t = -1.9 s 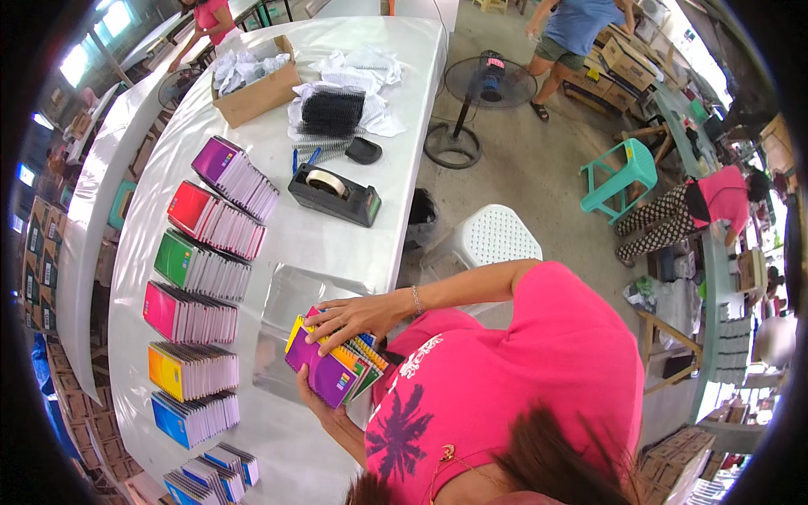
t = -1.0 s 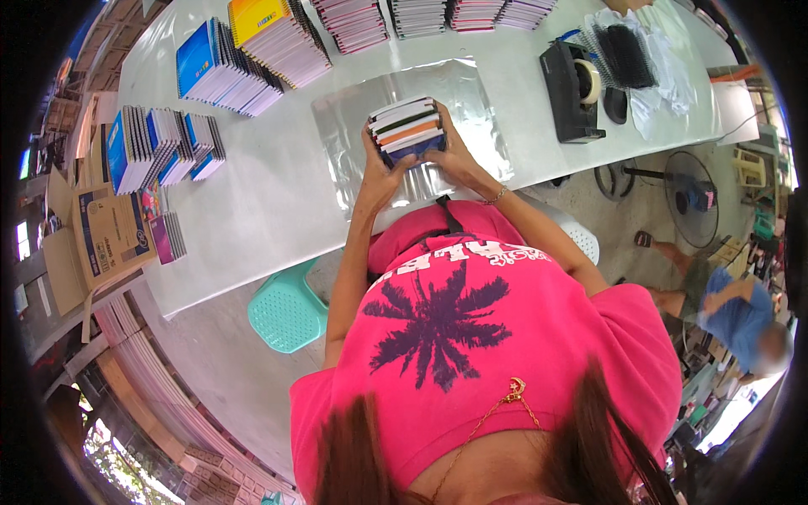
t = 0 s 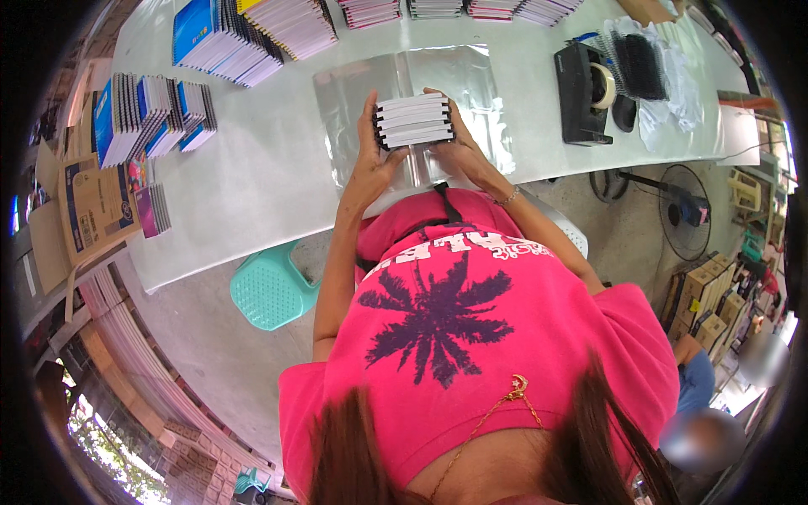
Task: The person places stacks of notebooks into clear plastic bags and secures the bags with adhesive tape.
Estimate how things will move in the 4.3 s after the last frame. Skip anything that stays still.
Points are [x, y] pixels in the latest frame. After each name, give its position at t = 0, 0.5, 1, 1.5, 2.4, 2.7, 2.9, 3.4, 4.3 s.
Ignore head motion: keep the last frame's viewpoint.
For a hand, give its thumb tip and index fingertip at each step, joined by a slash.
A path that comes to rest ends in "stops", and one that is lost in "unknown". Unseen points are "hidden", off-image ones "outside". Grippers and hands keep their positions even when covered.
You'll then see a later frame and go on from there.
left hand: [407, 153]/[371, 94] [403, 153]/[377, 100] [408, 156]/[379, 112] [409, 125]/[384, 102] [407, 115]/[387, 103] [405, 127]/[385, 112] [348, 132]/[320, 117] [307, 146]/[285, 137] [351, 138]/[317, 126]
right hand: [434, 147]/[430, 91] [433, 149]/[432, 99] [434, 151]/[433, 102] [440, 134]/[438, 106] [435, 123]/[439, 109] [439, 131]/[447, 109] [473, 121]/[484, 99] [528, 115]/[532, 104] [467, 131]/[483, 103]

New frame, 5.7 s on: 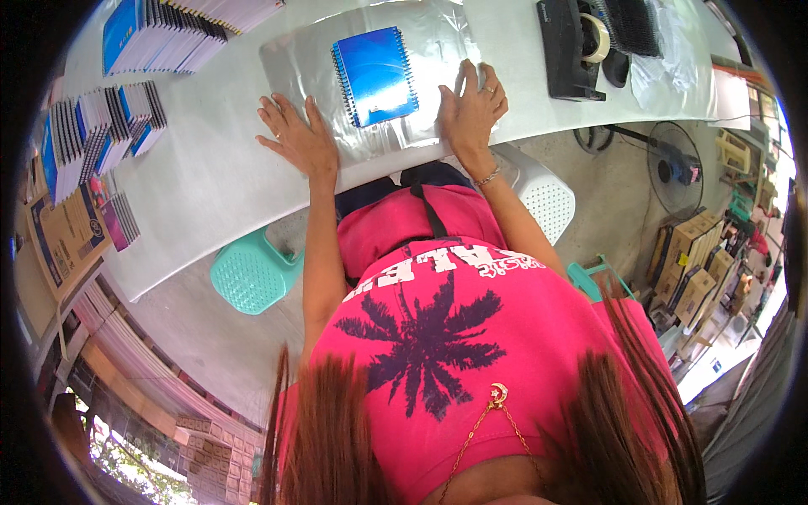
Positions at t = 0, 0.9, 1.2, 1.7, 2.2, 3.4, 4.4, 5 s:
clear plastic wrapping sheet: [370, 78] [367, 75] [370, 77] [374, 80] [377, 82] [383, 79] [384, 73] [395, 75]
left hand: [313, 98]/[274, 94] [307, 99]/[279, 93] [309, 97]/[286, 90] [307, 105]/[292, 108] [324, 128]/[324, 131] [332, 68]/[332, 75] [379, 58]/[373, 63] [375, 95]/[381, 75]
right hand: [447, 90]/[469, 62] [459, 75]/[463, 73] [457, 71]/[463, 70] [456, 72]/[461, 74] [465, 100]/[468, 69] [435, 55]/[439, 59] [400, 59]/[406, 55] [408, 60]/[414, 54]

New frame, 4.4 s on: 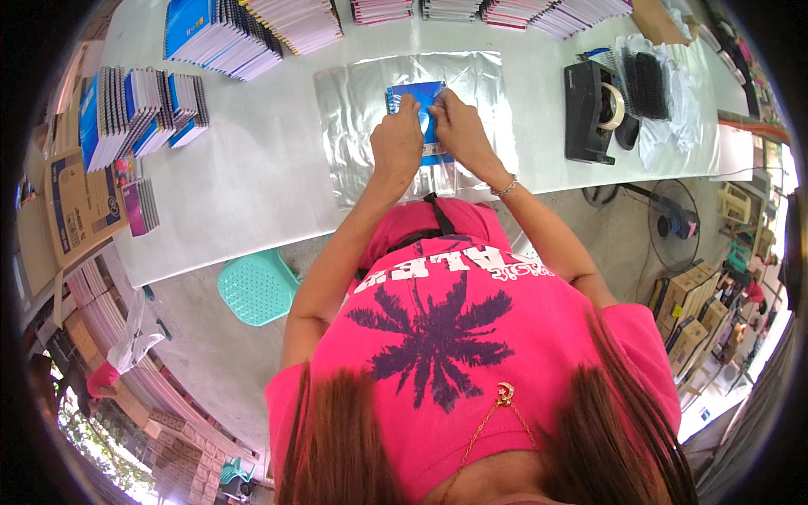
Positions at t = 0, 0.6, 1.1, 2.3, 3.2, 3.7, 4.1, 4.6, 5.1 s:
clear plastic wrapping sheet: [420, 120] [429, 124] [438, 127] [447, 132] [426, 118] [406, 121] [404, 119] [410, 120] [413, 121]
strip of clear tape: hidden hidden hidden hidden hidden hidden hidden [592, 135] [585, 164]
left hand: [418, 106]/[411, 109] [410, 139]/[418, 121] [437, 153]/[434, 100] [457, 156]/[453, 97] [421, 132]/[416, 101] [399, 124]/[394, 96] [395, 121]/[391, 95] [400, 121]/[394, 94] [404, 128]/[398, 98]
right hand: [435, 109]/[440, 105] [442, 110]/[448, 105] [450, 110]/[454, 109] [472, 133]/[460, 115] [424, 141]/[422, 92] [512, 112]/[534, 93] [592, 134]/[588, 140] [595, 142]/[593, 143] [602, 166]/[592, 168]

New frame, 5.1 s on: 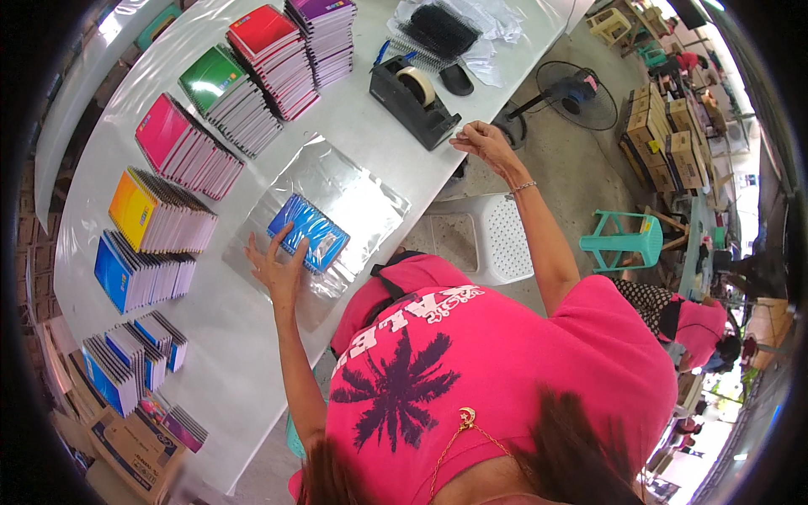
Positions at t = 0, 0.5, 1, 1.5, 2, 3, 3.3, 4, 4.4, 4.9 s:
clear plastic wrapping sheet: [308, 232] [307, 235] [311, 231] [310, 230] [311, 226] [297, 256] [296, 262] [300, 244] stops
strip of clear tape: [452, 138] [464, 151] [297, 219] [304, 229] hidden hidden hidden hidden hidden hidden
left hand: [306, 243]/[286, 226] [309, 242]/[288, 227] [313, 240]/[292, 224] [312, 246]/[288, 228] [294, 231]/[271, 229] [310, 270]/[297, 261] [313, 273]/[290, 260] [317, 258]/[273, 263] [308, 263]/[286, 251] [307, 264]/[294, 251]
right hand: [464, 125]/[460, 134] [462, 147]/[466, 149] [301, 228]/[306, 220] [300, 233]/[307, 216] [304, 205]/[311, 186] [319, 241]/[309, 238] [312, 225]/[295, 218] [339, 249]/[313, 216] [328, 248]/[307, 201] [327, 251]/[301, 236]

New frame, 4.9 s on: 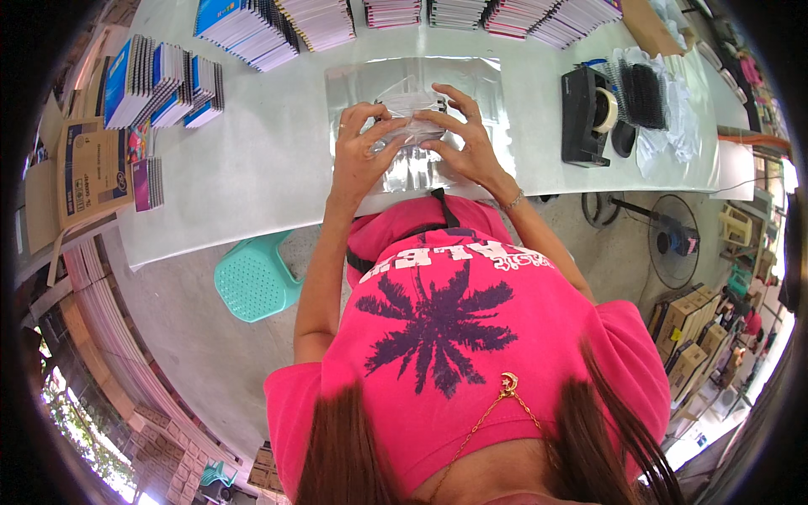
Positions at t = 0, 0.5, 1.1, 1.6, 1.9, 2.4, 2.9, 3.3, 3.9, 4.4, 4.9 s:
strip of clear tape: hidden hidden hidden hidden hidden hidden hidden [605, 145] [591, 193] [525, 179] [421, 137]
left hand: [401, 141]/[405, 120] [404, 143]/[403, 118] [405, 138]/[405, 121] [401, 126]/[393, 105] [400, 112]/[395, 88] [402, 119]/[406, 104] [402, 140]/[412, 128] [402, 140]/[410, 134] [400, 138]/[408, 133] [400, 140]/[411, 138] [402, 141]/[413, 140]
right hand: [426, 147]/[421, 116] [432, 147]/[460, 107] [428, 138]/[428, 115] [427, 120]/[428, 92] [423, 115]/[419, 81] [424, 139]/[417, 105] [488, 132]/[500, 105] [607, 147]/[601, 150] [602, 179]/[594, 182] [538, 168]/[530, 171] [424, 135]/[428, 147]

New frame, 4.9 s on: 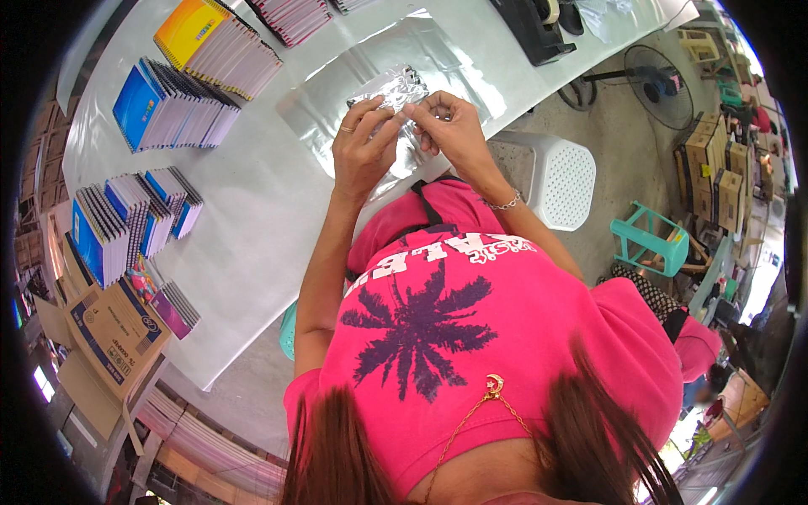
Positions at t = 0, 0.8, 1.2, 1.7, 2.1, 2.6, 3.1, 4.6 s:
stack of spiral notebooks: [389, 96] [395, 102] [404, 79] [411, 97] stops
clear plastic wrapping sheet: [389, 93] [395, 102] [403, 79] [410, 98] [416, 95] [417, 95] [410, 104] [409, 94]
left hand: [389, 126]/[399, 119] [412, 124]/[404, 77] [403, 94]/[340, 42] [414, 132]/[380, 83] [421, 129]/[417, 106] [364, 96]/[360, 48] [406, 135]/[373, 110] [406, 107]/[399, 96]
right hand: [408, 108]/[416, 117] [410, 135]/[421, 147] [416, 117]/[392, 107] [432, 109]/[420, 73] [465, 93]/[462, 81] [432, 37]/[415, 29] [462, 120]/[441, 80] [423, 94]/[411, 73]

